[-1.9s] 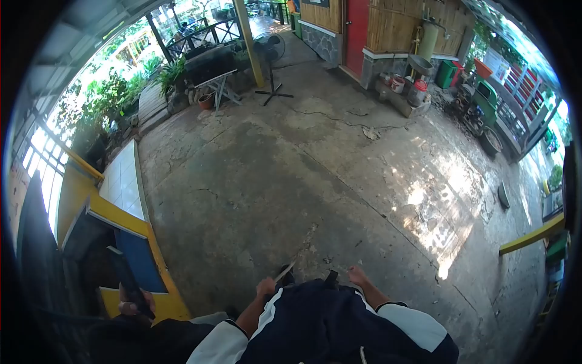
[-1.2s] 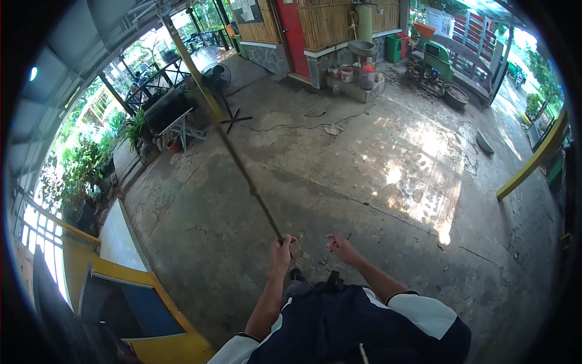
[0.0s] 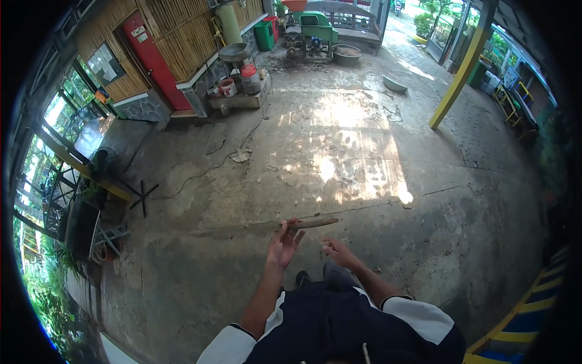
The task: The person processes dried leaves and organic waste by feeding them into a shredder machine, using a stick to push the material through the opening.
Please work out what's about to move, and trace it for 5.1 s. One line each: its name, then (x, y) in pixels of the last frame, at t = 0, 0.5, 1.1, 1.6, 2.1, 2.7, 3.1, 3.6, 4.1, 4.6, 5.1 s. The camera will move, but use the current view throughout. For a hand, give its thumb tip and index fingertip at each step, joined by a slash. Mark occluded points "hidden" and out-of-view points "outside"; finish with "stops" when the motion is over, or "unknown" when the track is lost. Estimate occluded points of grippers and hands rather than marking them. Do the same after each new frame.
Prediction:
long wooden stick: (289, 224) (318, 142) (365, 78) (379, 63) (371, 43) (366, 22) (342, 19) (327, 22) (315, 17) (319, 12) (321, 8)
left hand: (282, 224)/(287, 223) (300, 183)/(295, 189) (345, 103)/(344, 110) (348, 76)/(346, 79) (343, 58)/(340, 60) (357, 40)/(355, 44) (350, 37)/(350, 39) (341, 29)/(343, 34) (334, 24)/(336, 28) (334, 19)/(335, 22) (338, 14)/(339, 16)
right hand: (325, 249)/(324, 242) (347, 197)/(347, 193) (351, 99)/(347, 101) (348, 72)/(345, 75) (346, 48)/(344, 50) (357, 29)/(356, 31) (355, 32)/(357, 35) (343, 31)/(345, 33) (333, 24)/(333, 24) (337, 16)/(339, 19) (339, 14)/(338, 14)

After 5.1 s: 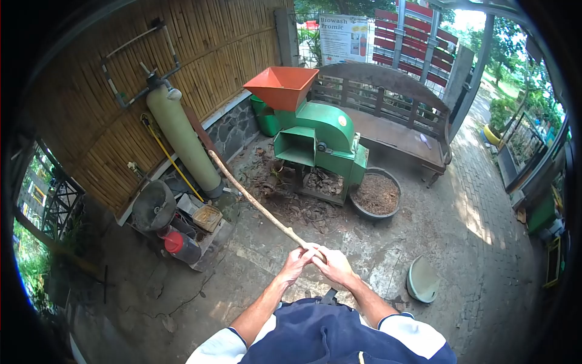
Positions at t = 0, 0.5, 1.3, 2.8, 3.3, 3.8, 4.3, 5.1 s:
long wooden stick: (260, 208) (226, 228) (250, 201) (230, 134) (243, 125) (244, 120) (253, 111) (246, 105)
left hand: (312, 251)/(317, 247) (234, 227)/(237, 226) (242, 232)/(235, 234) (227, 142)/(225, 145) (256, 105)/(256, 108) (261, 104)/(260, 107) (253, 115)/(254, 118) (247, 106)/(247, 110)
right hand: (312, 259)/(313, 247) (354, 311)/(320, 310) (317, 237)/(318, 243) (256, 87)/(264, 88) (255, 86)/(263, 85) (270, 80)/(274, 80) (282, 102)/(287, 102) (258, 82)/(263, 85)

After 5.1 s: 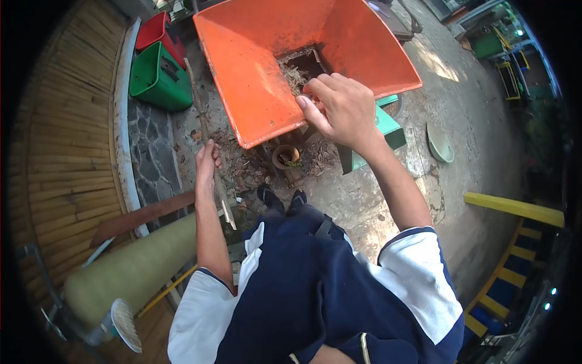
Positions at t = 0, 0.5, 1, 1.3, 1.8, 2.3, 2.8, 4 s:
long wooden stick: (206, 138) (205, 208) (199, 161) (203, 156) (186, 69) (194, 51) (195, 40) (253, 10)
left hand: (211, 140)/(217, 146) (206, 203)/(210, 198) (206, 163)/(207, 158) (204, 109)/(210, 108) (182, 82)/(179, 81) (184, 71)/(182, 66) (177, 57)/(177, 55) (227, 18)/(229, 19)
right hand: (299, 102)/(319, 101) (307, 106)/(323, 108) (310, 115)/(329, 112) (307, 106)/(331, 108) (322, 43)/(324, 55) (327, 46)/(335, 59) (349, 55)/(360, 54) outside

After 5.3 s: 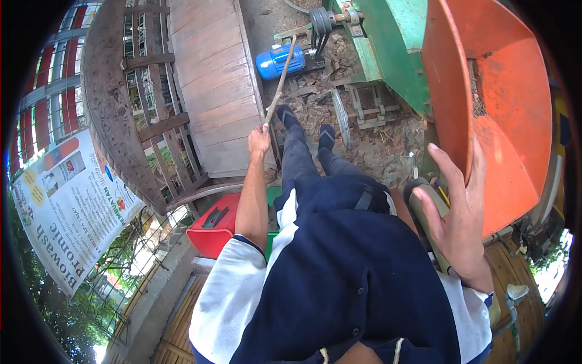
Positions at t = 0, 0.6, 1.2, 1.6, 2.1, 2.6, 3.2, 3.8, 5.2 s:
long wooden stick: (279, 89) (279, 41) (314, 42) (319, 45) (320, 50) (318, 54) (322, 57) (319, 54) (220, 57)
left hand: (265, 124)/(262, 129) (291, 40)/(293, 40) (318, 36)/(324, 39) (323, 40)/(327, 39) (320, 38)/(323, 38) (321, 46)/(324, 45) (323, 47)/(324, 45) (318, 48)/(321, 48) (217, 77)/(223, 84)
right hand: (427, 190)/(437, 146) (443, 178)/(453, 137) (455, 189)/(488, 161) (456, 197)/(486, 161) (459, 208)/(487, 171) (461, 211)/(491, 179) (463, 206)/(490, 174) (463, 206)/(488, 174) (448, 192)/(491, 153)

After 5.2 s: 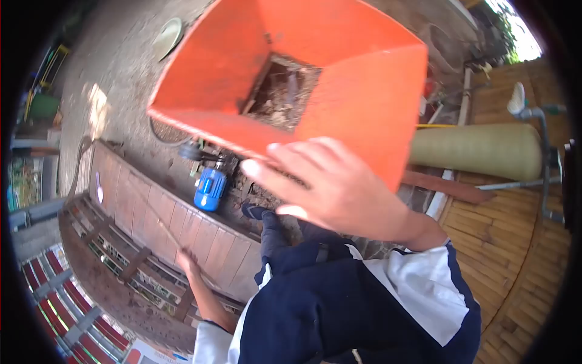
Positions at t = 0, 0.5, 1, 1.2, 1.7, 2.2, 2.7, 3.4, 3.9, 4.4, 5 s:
long wooden stick: (168, 233) (132, 199) outside outside (156, 6) outside outside (97, 50) (96, 73) (132, 62) (145, 81)
dark metal clamp lever: hidden hidden hidden hidden hidden hidden hidden hidden hidden (179, 48) (176, 80)
left hand: (179, 246)/(187, 247) (173, 243)/(176, 237) (221, 3)/(189, 23) (202, 1)/(180, 14) (177, 4)/(151, 21) outside/(160, 23) (174, 2)/(173, 25) (157, 33)/(146, 60) (164, 38)/(165, 70) (166, 31)/(182, 41) (181, 40)/(185, 47)
right hand: (290, 209)/(259, 167) (388, 186)/(390, 143) (428, 199)/(425, 169) (447, 133)/(446, 116) (439, 103)/(438, 94) (398, 47)/(395, 40) (367, 16)/(362, 12) outside outside (181, 42)/(173, 48) (173, 73)/(172, 82)

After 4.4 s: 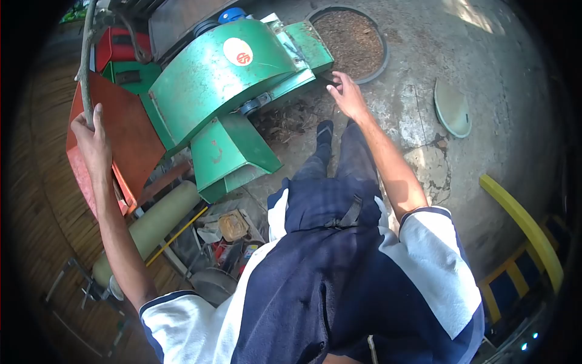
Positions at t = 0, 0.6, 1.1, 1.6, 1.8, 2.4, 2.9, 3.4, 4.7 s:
long wooden stick: (85, 73) (85, 79) (88, 96) (87, 102) (88, 99) (87, 99) (87, 100) (86, 101) (86, 92)
dark metal clamp lever: (323, 78) (292, 52) (290, 51) (299, 39) (305, 41) (292, 50) (305, 53) (290, 49) (291, 50)
right hand: (329, 87)/(336, 73) (302, 53)/(301, 47) (290, 44)/(295, 42) (289, 15)/(290, 20) (298, 17)/(300, 23) (298, 57)/(303, 50) (303, 47)/(303, 52) (299, 52)/(303, 53) (298, 53)/(304, 55)

